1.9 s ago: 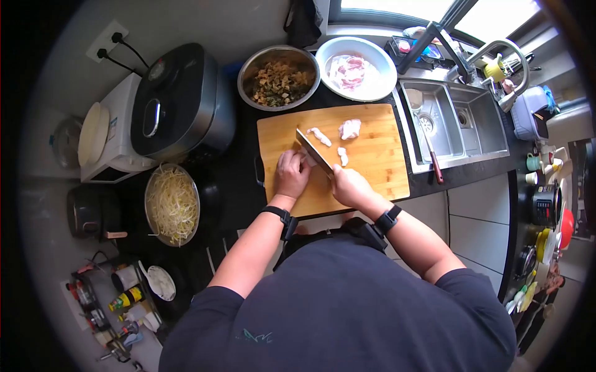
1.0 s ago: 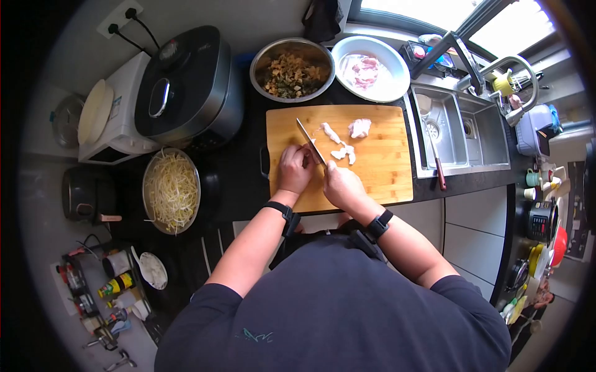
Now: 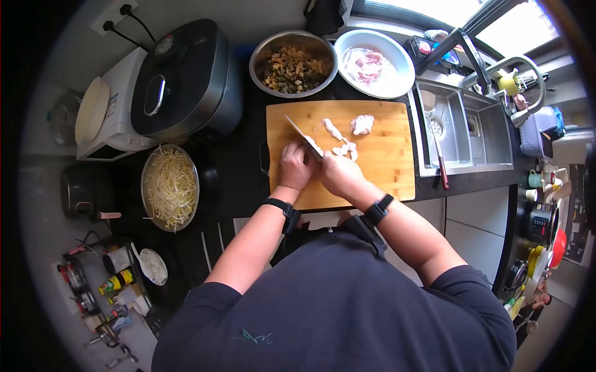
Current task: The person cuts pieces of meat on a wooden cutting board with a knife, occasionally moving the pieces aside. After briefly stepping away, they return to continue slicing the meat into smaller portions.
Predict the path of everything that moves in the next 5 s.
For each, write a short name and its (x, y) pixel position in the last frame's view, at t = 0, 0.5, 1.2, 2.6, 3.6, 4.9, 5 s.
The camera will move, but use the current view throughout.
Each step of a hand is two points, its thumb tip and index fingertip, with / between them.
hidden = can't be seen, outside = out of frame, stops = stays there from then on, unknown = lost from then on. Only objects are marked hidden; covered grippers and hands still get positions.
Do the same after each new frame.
steel cleaver: (305, 139) (320, 150) (329, 148) (302, 133) (325, 143) (311, 144) (312, 141)
right hand: (328, 169)/(329, 165) (340, 186)/(342, 181) (345, 177)/(350, 177) (323, 164)/(325, 160) (337, 169)/(342, 171) (322, 172)/(328, 175) (324, 171)/(330, 173)

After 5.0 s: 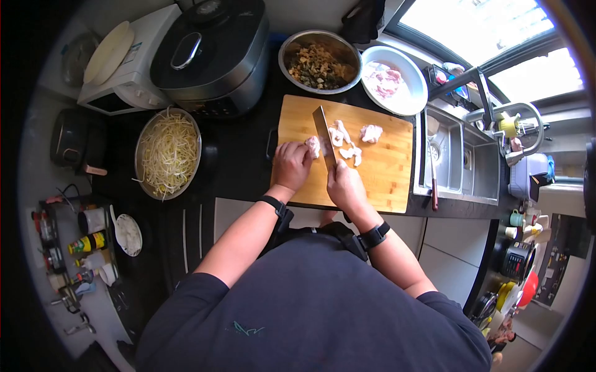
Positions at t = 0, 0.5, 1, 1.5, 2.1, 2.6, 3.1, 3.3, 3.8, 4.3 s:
steel cleaver: (325, 138) (318, 138) (318, 140) (323, 146) (317, 140) (322, 154) (315, 135) (321, 152) (319, 145) (318, 139)
right hand: (330, 168)/(335, 172) (323, 170)/(328, 171) (325, 170)/(330, 172) (328, 176)/(333, 178) (323, 171)/(328, 172) (329, 184)/(333, 183) (322, 166)/(327, 165) (328, 184)/(333, 183) (325, 175)/(330, 174) (326, 168)/(331, 169)

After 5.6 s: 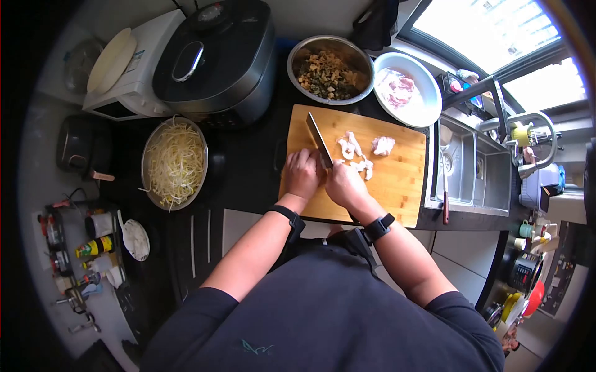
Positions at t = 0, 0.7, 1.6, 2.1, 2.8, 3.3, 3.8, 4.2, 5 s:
steel cleaver: (319, 140) (332, 166) (393, 188) (372, 152) (444, 183) (453, 183) (444, 174) (430, 176) (376, 160)
chunk of pale fatty meat: (321, 161) (322, 163) (339, 159) (346, 149) hidden hidden hidden hidden hidden
chunk of pink fatty meat: (383, 146) (383, 146) (383, 146) (383, 146) (383, 146) (383, 141) (376, 169) (374, 170) (372, 164)
bunch of pale meat slices: (354, 153) (354, 153) (354, 153) (350, 149) (345, 135) stops
left hand: (319, 160)/(319, 155) (318, 157)/(317, 153) (335, 164)/(335, 158) (340, 146)/(336, 133) (348, 136)/(349, 119) (388, 144)/(383, 138) (373, 167)/(364, 148) (377, 166)/(370, 163) (369, 168)/(371, 162)
right hand: (329, 175)/(335, 177) (342, 198)/(345, 198) (399, 214)/(396, 219) (377, 180)/(375, 181) (445, 209)/(440, 208) (455, 208)/(454, 212) (449, 199)/(446, 201) (438, 203)/(435, 204) (378, 194)/(380, 185)

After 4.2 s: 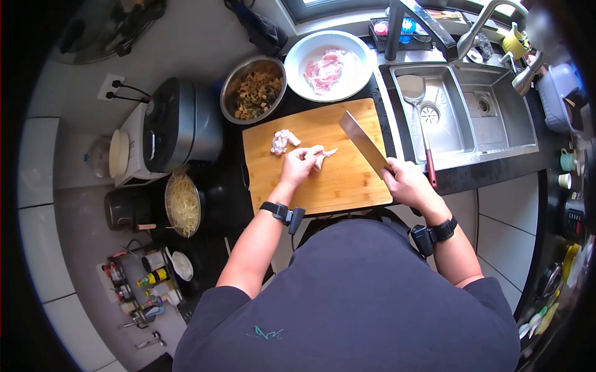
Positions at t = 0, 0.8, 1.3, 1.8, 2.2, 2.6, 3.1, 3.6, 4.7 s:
steel cleaver: (364, 144) (310, 151) (304, 137) (299, 128) (320, 161) (324, 141) (317, 155) (307, 141) (324, 149)
chunk of pink fatty meat: (320, 158) (306, 156) (304, 152) (303, 148) (303, 150) (304, 155) (303, 155) (305, 155) (309, 155)
left hand: (319, 154)/(318, 153) (307, 160)/(306, 154) (305, 158)/(305, 153) (306, 157)/(306, 152) (307, 158)/(306, 152) (305, 164)/(304, 158) (304, 165)/(304, 156) (306, 166)/(305, 159) (311, 164)/(306, 157)
right hand: (385, 171)/(387, 173) (321, 182)/(325, 171) (316, 167)/(321, 160) (309, 158)/(315, 156) (330, 191)/(336, 191) (333, 165)/(338, 163) (329, 180)/(335, 182) (319, 165)/(322, 160) (332, 179)/(337, 178)

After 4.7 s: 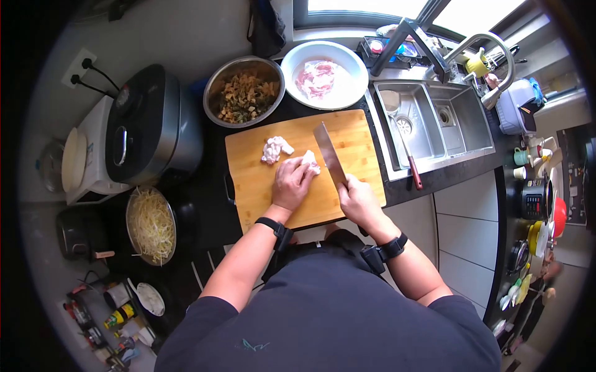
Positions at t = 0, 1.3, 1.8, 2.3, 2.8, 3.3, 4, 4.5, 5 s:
steel cleaver: (331, 155) (320, 170) (321, 169) (337, 149) (310, 161) (308, 157) (309, 160) (340, 148) (311, 165)
right hand: (341, 185)/(342, 184) (330, 196)/(334, 194) (331, 197)/(334, 195) (344, 178)/(345, 177) (322, 192)/(326, 189) (320, 188)/(324, 185) (322, 191)/(325, 187) (343, 176)/(341, 172) (323, 194)/(325, 193)

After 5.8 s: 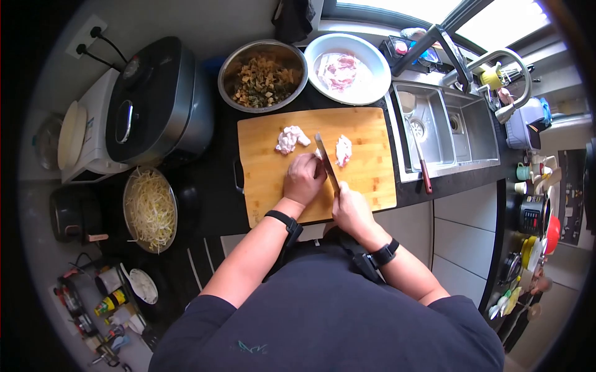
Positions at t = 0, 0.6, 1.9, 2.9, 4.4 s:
steel cleaver: (328, 164) (327, 164) (328, 168) (354, 144) (346, 156)
left hand: (321, 164)/(320, 161) (320, 165)/(318, 161) (320, 166)/(317, 163) (316, 165)/(313, 164) (313, 160)/(309, 156)
right hand: (336, 195)/(339, 191) (337, 195)/(339, 192) (338, 198)/(341, 195) (360, 175)/(359, 171) (351, 184)/(351, 185)

